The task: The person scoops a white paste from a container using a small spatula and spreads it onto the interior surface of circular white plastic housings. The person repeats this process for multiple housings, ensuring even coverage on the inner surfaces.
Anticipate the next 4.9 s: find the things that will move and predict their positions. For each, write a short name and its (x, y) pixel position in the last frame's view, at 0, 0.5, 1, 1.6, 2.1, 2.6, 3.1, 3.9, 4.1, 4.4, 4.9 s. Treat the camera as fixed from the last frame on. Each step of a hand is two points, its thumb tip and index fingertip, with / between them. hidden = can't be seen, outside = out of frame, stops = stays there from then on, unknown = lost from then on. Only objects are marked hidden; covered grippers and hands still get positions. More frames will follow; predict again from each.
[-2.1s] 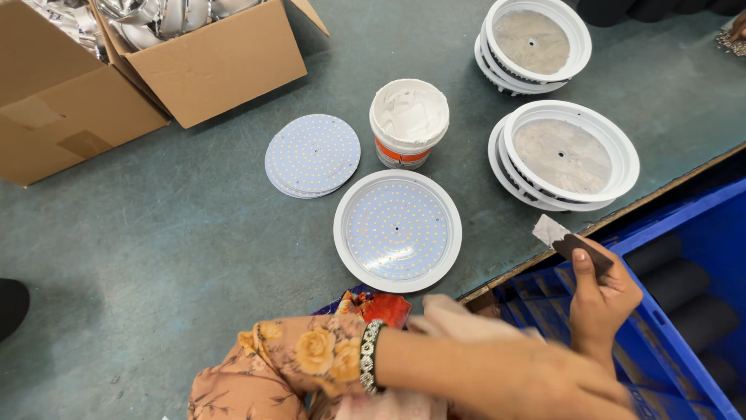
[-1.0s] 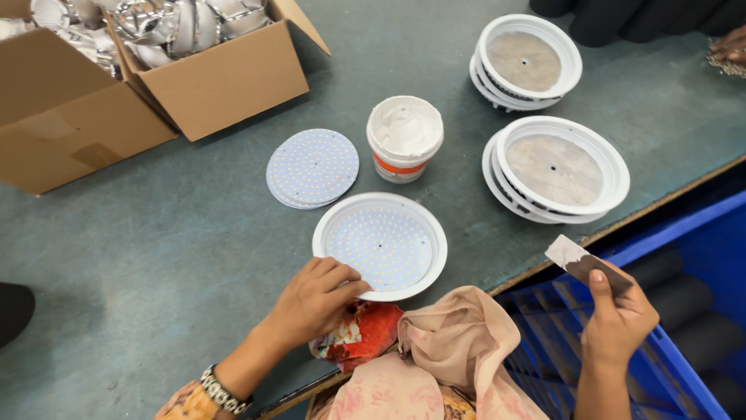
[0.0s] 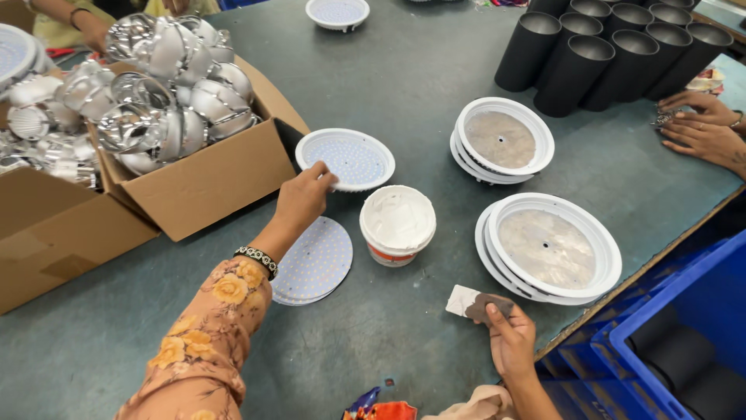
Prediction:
white round housing with LED board fitted: (345, 160) (342, 168) (441, 60) stops
small spatula with dark handle: (478, 306) (465, 311) (470, 310) (481, 324) (697, 413) (604, 339) (393, 223) (402, 194) (410, 205) (413, 201) (381, 224)
white round housing with metal interior: (554, 245) (554, 245) (554, 245) (557, 251) (559, 259) (432, 343) (433, 332) stops
left hand: (325, 188)/(333, 183) (321, 204)/(316, 205) (376, 129)/(386, 113) (520, 302)/(543, 278) (551, 317)/(557, 304) outside/(408, 418) (375, 346)/(363, 325) stops
right hand: (491, 306)/(484, 298) (481, 313)/(473, 305) (484, 313)/(476, 304) (496, 324)/(488, 316) outside (623, 343)/(612, 325) (403, 226)/(396, 225) (401, 199)/(405, 190) (416, 206)/(413, 196) (420, 205)/(418, 195) (386, 230)/(386, 222)

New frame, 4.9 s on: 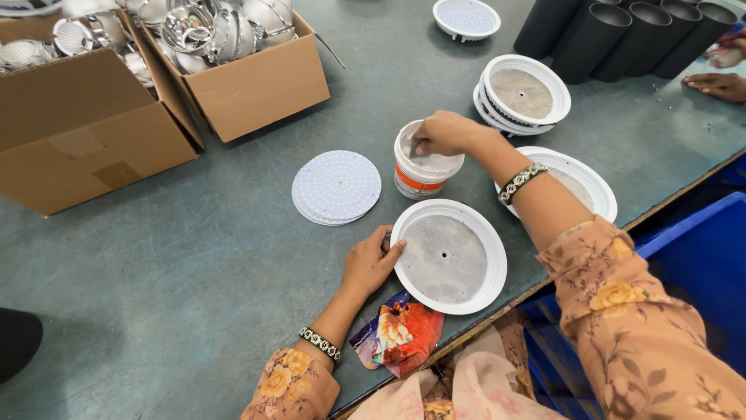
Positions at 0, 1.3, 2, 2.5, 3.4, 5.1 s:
small spatula with dark handle: (417, 145) (450, 107) (436, 233) (427, 264) (427, 238) (433, 291)
right hand: (422, 149)/(421, 144) (461, 103)/(454, 101) (454, 235)/(440, 226) (443, 286)/(420, 271) (441, 247)/(426, 240) (447, 330)/(430, 293)

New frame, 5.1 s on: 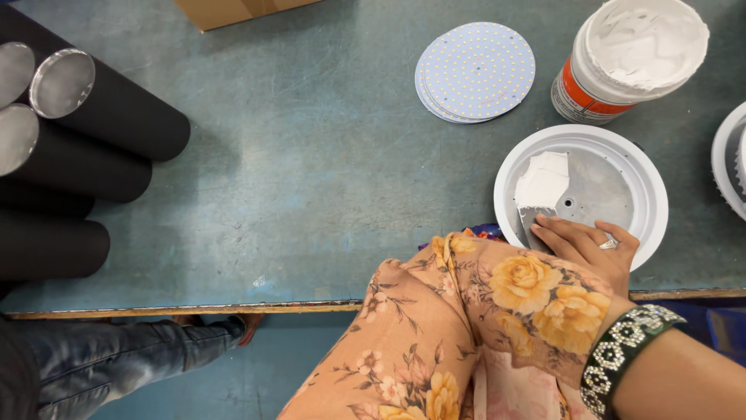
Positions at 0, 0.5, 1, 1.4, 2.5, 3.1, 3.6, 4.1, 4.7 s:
small spatula with dark handle: (539, 226) (536, 230) (537, 228) (546, 210) (575, 152) (560, 148) (529, 162) (533, 210) (529, 224)
right hand: (532, 274)/(533, 227) (533, 261)/(533, 226) (540, 261)/(536, 225) (556, 252)/(555, 242) (582, 166)/(580, 152) (559, 154)/(562, 149) (548, 180)/(530, 162) (555, 231)/(527, 206) (564, 255)/(531, 236)

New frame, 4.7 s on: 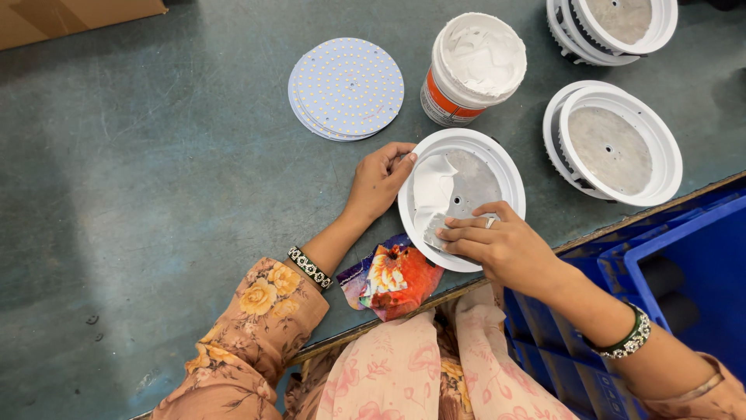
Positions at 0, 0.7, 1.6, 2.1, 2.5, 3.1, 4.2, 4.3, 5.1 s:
small spatula with dark handle: (441, 232) (494, 228) (483, 183) (491, 172) (464, 193) (468, 166) (475, 164) (483, 178) (500, 190)
right hand: (476, 254)/(447, 244) (524, 239)/(502, 241) (505, 199)/(481, 183) (516, 187)/(490, 168) (487, 206)/(461, 188) (493, 184)/(468, 169) (503, 174)/(475, 168) (511, 184)/(482, 179) (523, 205)/(497, 190)

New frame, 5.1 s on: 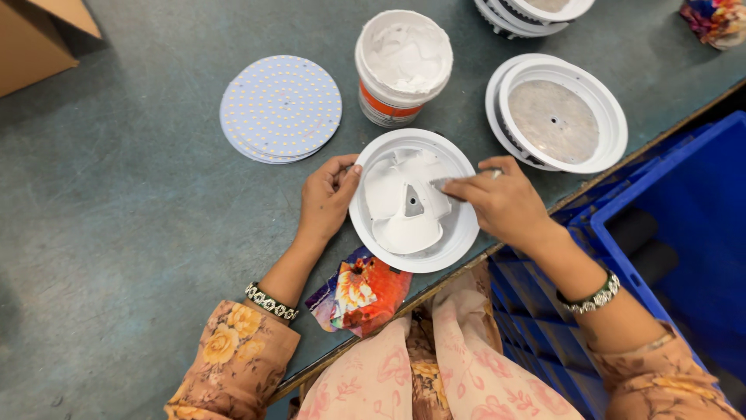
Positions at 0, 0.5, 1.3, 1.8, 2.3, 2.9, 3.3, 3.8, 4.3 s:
small spatula with dark handle: (449, 187) (461, 196) (443, 186) (432, 243) (403, 177) (419, 232) (418, 250) (452, 209) (472, 212)
white round housing with metal interior: (415, 201) (420, 198) (408, 201) (403, 203) (390, 206) (399, 208) (397, 209) (429, 233) (429, 233)
left hand: (358, 169)/(361, 162) (360, 168)/(363, 161) (360, 171)/(363, 163) (361, 172)/(362, 164) (359, 170)/(362, 163) (361, 169)/(363, 162) (359, 168)/(362, 161) (345, 160)/(348, 152) (351, 154)/(323, 99)
right hand: (473, 197)/(445, 187) (475, 208)/(454, 195) (455, 201)/(439, 190) (450, 249)/(431, 234) (417, 189)/(403, 177) (445, 240)/(417, 230) (445, 258)/(416, 245) (452, 217)/(446, 202) (476, 221)/(472, 207)

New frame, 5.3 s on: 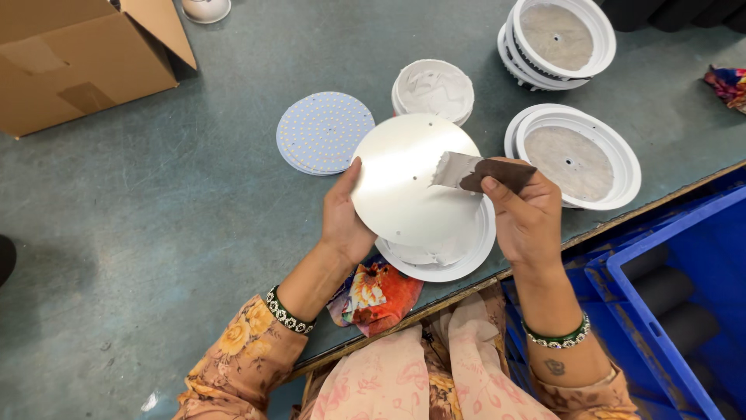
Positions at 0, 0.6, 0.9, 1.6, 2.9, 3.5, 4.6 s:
small spatula with dark handle: (483, 174) (442, 207) (434, 211) (453, 252) (423, 194) (486, 142) (448, 109)
round LED board with metal back: (416, 178) (416, 189) (412, 192) (390, 177) (392, 181) (363, 185) (393, 206)
left hand: (351, 162)/(388, 154) (356, 163)/(406, 158) (354, 163)/(409, 157) (331, 152)/(380, 141) (335, 151)/(386, 143) (304, 158)/(351, 146) (336, 179)/(385, 176)
right hand: (491, 181)/(491, 164) (473, 215)/(450, 208) (463, 219)/(434, 212) (461, 255)/(449, 247) (453, 202)/(426, 196) (491, 146)/(491, 136) (450, 113)/(443, 102)

